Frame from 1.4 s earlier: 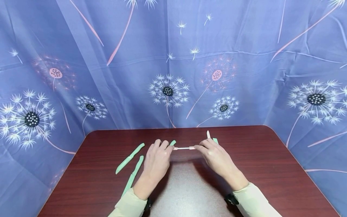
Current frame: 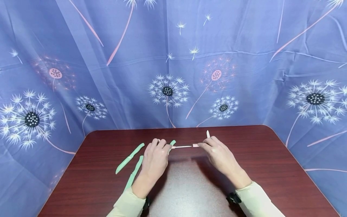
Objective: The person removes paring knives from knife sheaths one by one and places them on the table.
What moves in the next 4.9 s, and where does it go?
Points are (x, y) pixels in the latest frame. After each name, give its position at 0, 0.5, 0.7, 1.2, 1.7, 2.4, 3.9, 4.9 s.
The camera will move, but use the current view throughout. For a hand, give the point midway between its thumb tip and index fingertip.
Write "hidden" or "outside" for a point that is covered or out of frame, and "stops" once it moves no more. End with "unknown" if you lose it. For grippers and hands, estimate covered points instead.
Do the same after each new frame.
pink paring knife: (175, 147) (175, 143) (176, 141) (180, 136) (185, 132) (192, 136) (196, 142) (195, 142)
pink knife sheath: (197, 145) (201, 141) (202, 140) (205, 134) (205, 133) (204, 137) (200, 142) (201, 143)
left hand: (171, 147) (169, 145) (170, 143) (177, 139) (186, 137) (194, 139) (198, 143) (190, 138)
right hand: (204, 146) (205, 143) (206, 140) (208, 134) (207, 131) (206, 134) (204, 140) (204, 137)

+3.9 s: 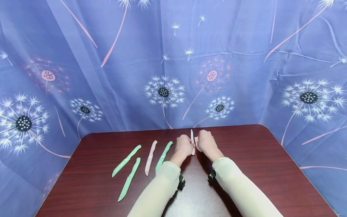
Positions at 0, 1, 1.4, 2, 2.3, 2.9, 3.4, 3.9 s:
left hand: (195, 144) (187, 139) (179, 138) (170, 139) (169, 140) (171, 144) stops
right hand: (201, 140) (201, 137) (201, 140) (193, 150) (184, 157) (177, 161) (175, 163) (174, 162)

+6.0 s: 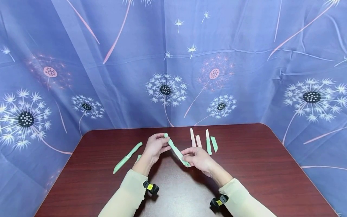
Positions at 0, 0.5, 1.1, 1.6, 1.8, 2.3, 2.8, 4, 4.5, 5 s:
green paring knife: (175, 149) (177, 151) (179, 152) (179, 152) (179, 152) (181, 152) (181, 150) (182, 149) stops
green knife sheath: (183, 160) (188, 160) (190, 157) (190, 155) (190, 154) (190, 152) (190, 150) (188, 149) stops
left hand: (170, 137) (170, 141) (173, 146) (176, 149) (176, 150) (179, 150) (180, 151) (177, 149) stops
right hand: (183, 157) (187, 158) (192, 157) (194, 155) (194, 154) (194, 152) stops

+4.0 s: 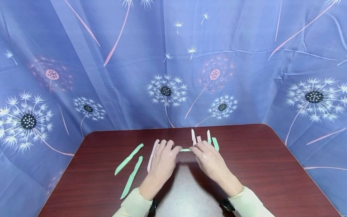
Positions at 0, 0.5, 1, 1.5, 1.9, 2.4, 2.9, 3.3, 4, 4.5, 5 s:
green knife sheath: (189, 150) (189, 149) (189, 148) (190, 148) (190, 148) (190, 148) (191, 147) (192, 147) stops
left hand: (178, 150) (179, 150) (179, 148) (178, 147) (178, 148) (178, 148) (177, 147) (176, 146) (176, 146) stops
right hand: (194, 150) (194, 150) (195, 150) (195, 149) (195, 149) (195, 149) (198, 148) (199, 147) (200, 147) (201, 147) (203, 146)

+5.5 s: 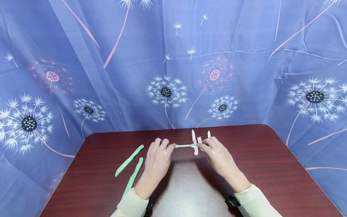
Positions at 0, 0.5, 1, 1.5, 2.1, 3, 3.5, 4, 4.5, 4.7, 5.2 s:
green paring knife: (178, 146) (177, 145) (176, 145) (174, 143) (173, 140) (175, 132) (174, 132) (177, 134) (179, 136) (179, 138) (181, 140)
green knife sheath: (195, 145) (196, 144) (197, 144) (198, 143) (201, 139) (196, 133) (194, 134) (192, 134) (189, 137) (188, 138) (187, 140)
left hand: (173, 145) (172, 145) (170, 144) (168, 143) (168, 141) (173, 136) (175, 135) (178, 137) (180, 139) (181, 139) (182, 142)
right hand: (202, 146) (203, 146) (204, 145) (205, 144) (206, 141) (198, 134) (197, 132) (195, 133) (192, 134) (191, 134) (191, 136)

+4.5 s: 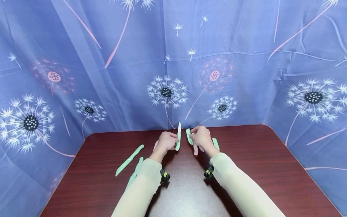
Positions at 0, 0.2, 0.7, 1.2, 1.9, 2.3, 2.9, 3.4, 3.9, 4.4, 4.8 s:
green paring knife: (179, 136) (179, 138) (181, 140) (181, 142) stops
left hand: (180, 139) (181, 139) (182, 142) (183, 143) (183, 144) (181, 142) (176, 138) (172, 138) (170, 138) (165, 139) (161, 139)
right hand: (192, 134) (191, 134) (190, 136) (192, 139) (192, 142) (190, 135) (193, 135) (192, 139) (192, 142) (190, 146) (186, 150)

